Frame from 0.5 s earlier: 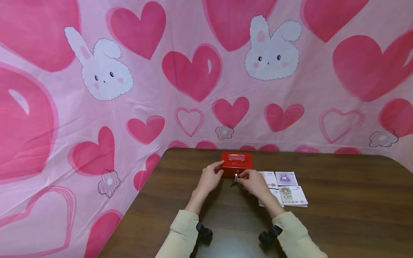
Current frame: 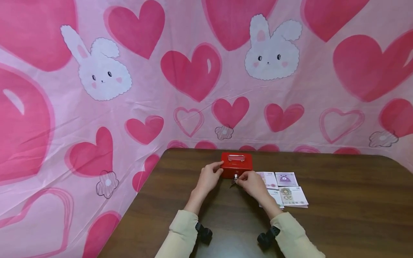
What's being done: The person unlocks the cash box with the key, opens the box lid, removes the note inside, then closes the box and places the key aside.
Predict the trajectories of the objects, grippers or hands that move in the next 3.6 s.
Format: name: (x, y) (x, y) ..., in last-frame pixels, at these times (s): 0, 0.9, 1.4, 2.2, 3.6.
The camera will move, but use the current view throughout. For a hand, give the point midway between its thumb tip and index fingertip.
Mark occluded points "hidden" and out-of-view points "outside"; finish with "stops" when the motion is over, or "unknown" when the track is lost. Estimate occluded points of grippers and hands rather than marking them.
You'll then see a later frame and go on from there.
small metal keys on a ring: (234, 181) (233, 181) (234, 182) (234, 184) (234, 202)
right hand: (238, 183) (237, 183) (236, 183) (235, 182) (235, 204)

